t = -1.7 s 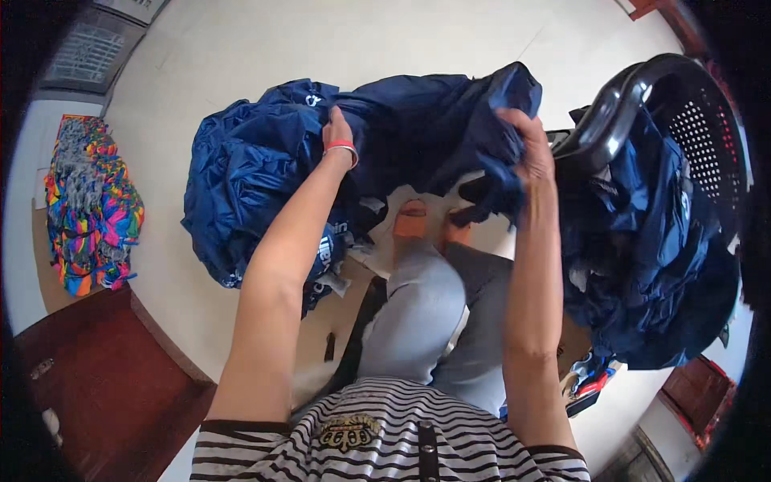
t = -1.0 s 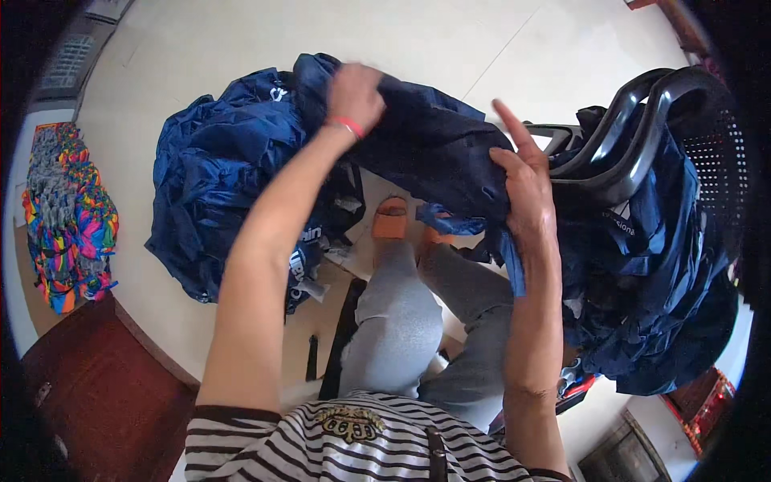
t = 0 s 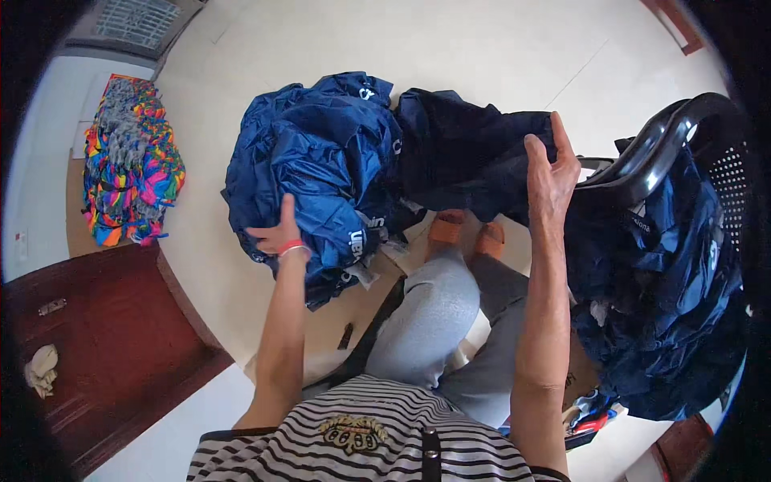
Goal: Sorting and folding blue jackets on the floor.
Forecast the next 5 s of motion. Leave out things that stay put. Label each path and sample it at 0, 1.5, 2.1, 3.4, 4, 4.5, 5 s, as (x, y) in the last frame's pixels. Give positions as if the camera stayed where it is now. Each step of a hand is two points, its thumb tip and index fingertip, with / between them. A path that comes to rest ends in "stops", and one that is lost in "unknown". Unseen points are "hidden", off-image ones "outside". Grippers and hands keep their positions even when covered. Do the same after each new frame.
dark navy fabric bag: (470, 154) (479, 154) (489, 160) (467, 156) (474, 157) (520, 152) (495, 123)
bundle of blue jackets: (313, 169) (323, 143) (316, 134) (314, 149) (337, 76) (424, 150) (415, 143)
left hand: (291, 192)/(246, 225) (405, 115)/(366, 137) (319, 159)/(318, 155) (244, 178)/(240, 173) (285, 103)/(296, 91) (420, 192)/(423, 176) (451, 156)/(448, 151)
right hand: (535, 138)/(559, 118) (532, 144)/(547, 128) (544, 142)/(558, 126) (537, 130)/(551, 112) (525, 129)/(532, 109) (536, 136)/(550, 113) (474, 174)/(477, 132)

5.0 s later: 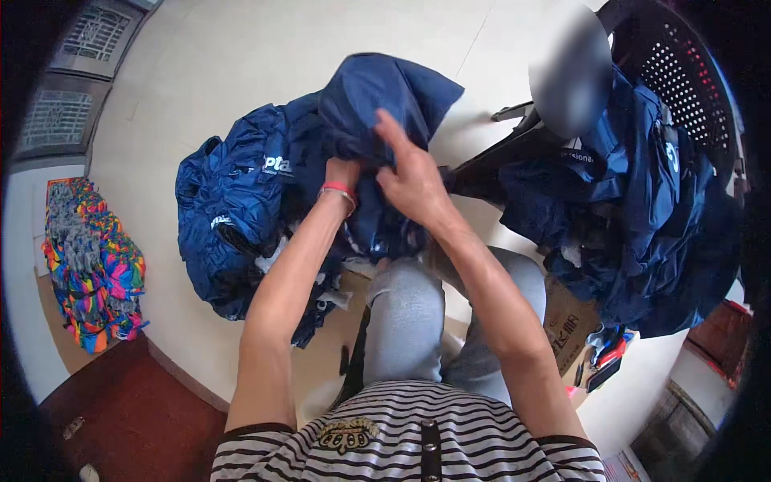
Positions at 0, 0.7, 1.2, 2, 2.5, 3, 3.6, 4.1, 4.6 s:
dark navy fabric bag: (388, 111) (338, 93) (312, 102) (293, 110) (317, 106) (348, 138) (426, 126) (426, 105) (460, 95)
bundle of blue jackets: (331, 157) (333, 194) (313, 181) (288, 189) (309, 178) (284, 132) (323, 120) (332, 110) (349, 119)
left hand: (366, 158)/(363, 153) (302, 136)/(315, 134) (256, 125)/(273, 115) (243, 137)/(260, 127) (245, 130)/(261, 118) (249, 118)/(265, 106) (343, 157)/(319, 145) (345, 119)/(302, 122) (372, 151)/(336, 146)
right hand: (385, 171)/(373, 128) (418, 126)/(415, 112) (395, 212)/(394, 200) (373, 173)/(368, 155) (399, 124)/(388, 124) (343, 205)/(367, 240) (497, 74)/(482, 103) (518, 88)/(496, 112) (525, 118)/(499, 122)

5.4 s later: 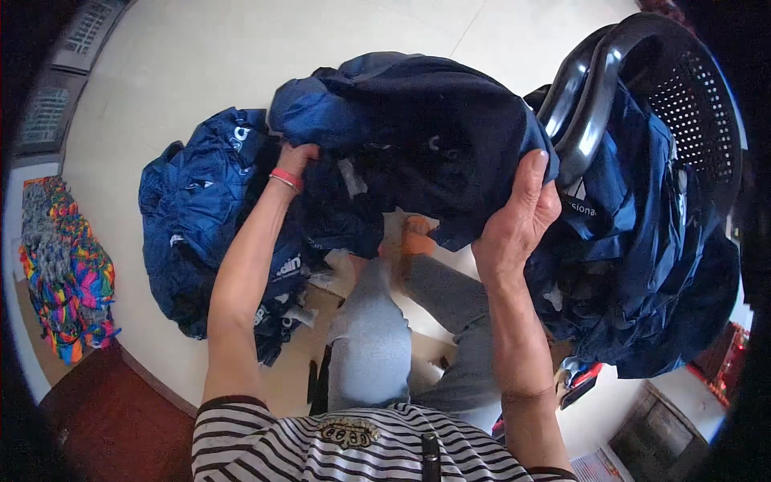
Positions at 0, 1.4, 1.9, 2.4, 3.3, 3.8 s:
dark navy fabric bag: (428, 139) (478, 152) (463, 154) (488, 154) (430, 149) (417, 162)
bundle of blue jackets: (319, 127) (356, 170) (337, 178) (352, 169) (336, 180) (327, 186)
left hand: (313, 147)/(312, 145) (357, 125)/(363, 133) (333, 138)/(344, 139) (339, 139)/(346, 141) (332, 50)/(334, 60) (340, 203)/(307, 198)
right hand: (528, 150)/(493, 128) (570, 203)/(544, 163) (594, 213)/(574, 134) (569, 199)/(578, 165) (581, 176)/(553, 121) (568, 189)/(534, 153)

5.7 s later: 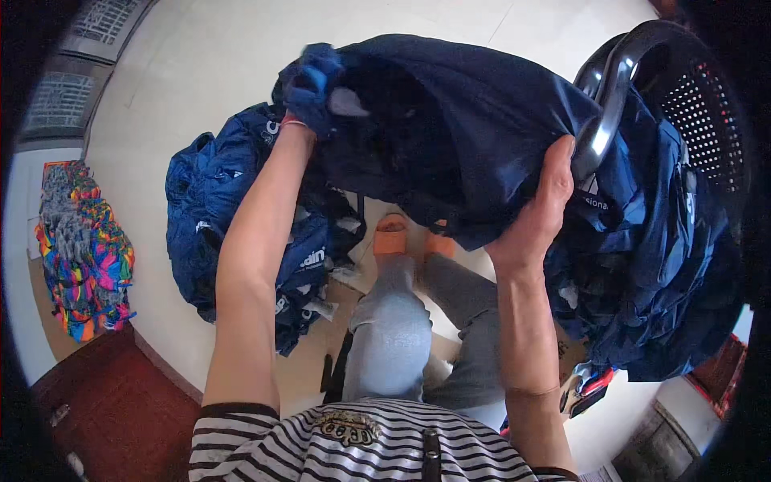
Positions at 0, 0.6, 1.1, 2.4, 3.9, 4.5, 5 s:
dark navy fabric bag: (446, 133) (468, 152) (417, 136) (356, 162) (340, 172) (323, 167) (322, 167)
bundle of blue jackets: (211, 187) (211, 187) (211, 187) (192, 209) (197, 245) (175, 238) (194, 209)
left hand: (346, 79)/(344, 47) (359, 148)/(360, 143) (279, 155)/(279, 157) (214, 208)/(196, 211) (197, 278)/(207, 273) (164, 195)/(171, 192) (234, 212)/(199, 229)
right hand: (563, 137)/(522, 105) (582, 145)/(538, 114) (595, 146)/(554, 94) (557, 129)/(530, 108) (510, 110)/(481, 103) (470, 104)/(444, 102) (446, 104)/(422, 104)

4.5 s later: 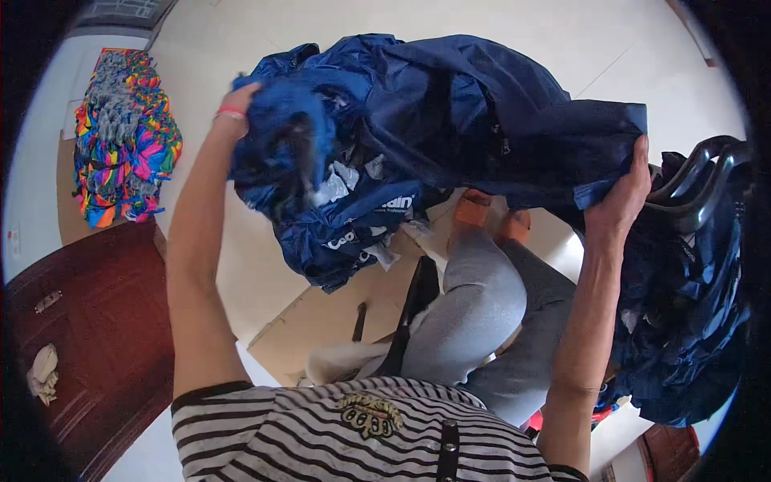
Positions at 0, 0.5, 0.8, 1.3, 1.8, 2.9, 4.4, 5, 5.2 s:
dark navy fabric bag: (494, 124) (490, 124) (491, 124) (494, 124) (510, 141) (508, 132) (622, 137) (626, 177) (615, 139)
bundle of blue jackets: (289, 133) (313, 113) (320, 115) (324, 118) (350, 128) (310, 119) (544, 198) (452, 94) (444, 86)
left hand: (265, 90)/(271, 91) (332, 133)/(284, 139) (350, 155)/(307, 135) (352, 159)/(313, 141) (378, 173)/(362, 144) (314, 161)/(305, 157) (388, 169)/(410, 133) (387, 130)/(406, 116) (428, 118)/(444, 109)
right hand: (642, 141)/(619, 126) (628, 132)/(604, 118) (626, 135)/(604, 122) (615, 130)/(594, 120) (630, 147)/(614, 138) (630, 152)/(609, 140) (657, 130)/(642, 114) (621, 189)/(600, 151) (629, 147)/(621, 109)

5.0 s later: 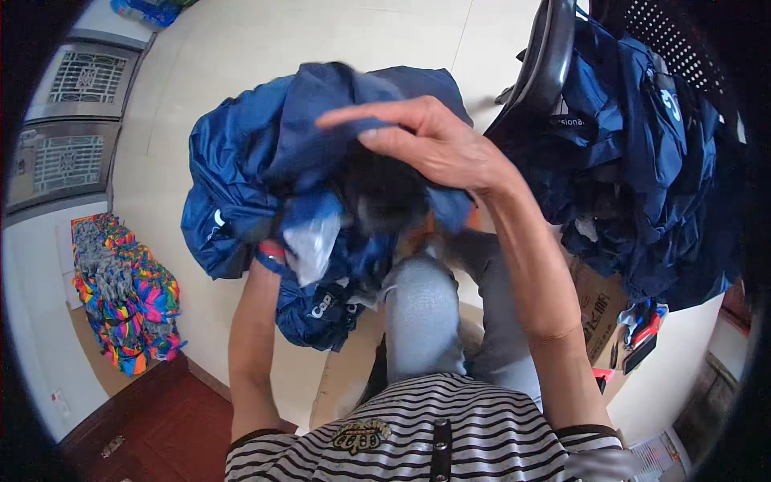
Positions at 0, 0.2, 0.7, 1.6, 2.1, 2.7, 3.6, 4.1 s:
dark navy fabric bag: (373, 133) (366, 107) (403, 92) (429, 99) (358, 163) (396, 95) (426, 129) (446, 132)
bundle of blue jackets: (259, 175) (264, 167) (286, 103) (380, 179) (350, 126) (323, 79) hidden hidden
left hand: (283, 207)/(293, 187) (313, 177)/(323, 161) (344, 127)/(356, 117) (344, 282)/(368, 258) (345, 258)/(349, 243) (427, 63)/(414, 48) (319, 164)/(327, 168) (320, 177)/(327, 175)
right hand: (367, 149)/(334, 138) (380, 100)/(357, 79) (440, 60)/(416, 55) (468, 62)/(441, 55) (286, 265)/(301, 284) (518, 62)/(487, 37) (566, 38)/(534, 10) (564, 47)/(531, 43)

